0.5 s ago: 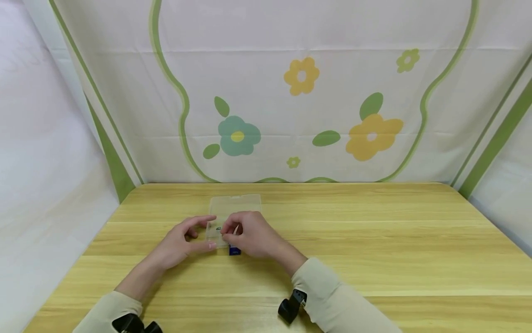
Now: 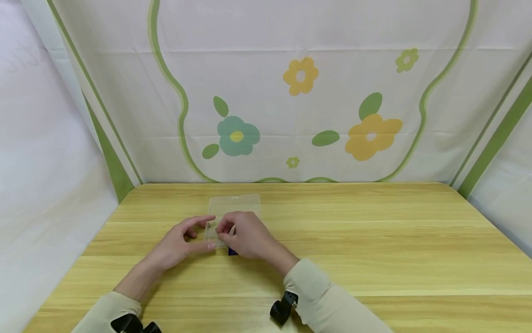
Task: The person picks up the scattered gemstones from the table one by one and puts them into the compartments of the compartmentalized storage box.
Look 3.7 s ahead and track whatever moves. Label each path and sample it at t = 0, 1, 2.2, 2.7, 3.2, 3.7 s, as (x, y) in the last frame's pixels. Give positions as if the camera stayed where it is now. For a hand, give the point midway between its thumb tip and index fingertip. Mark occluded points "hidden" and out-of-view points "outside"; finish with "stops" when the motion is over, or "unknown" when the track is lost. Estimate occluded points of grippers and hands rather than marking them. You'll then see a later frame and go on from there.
right hand: (217, 238) (217, 241) (210, 236) (210, 238) (211, 239) (226, 231)

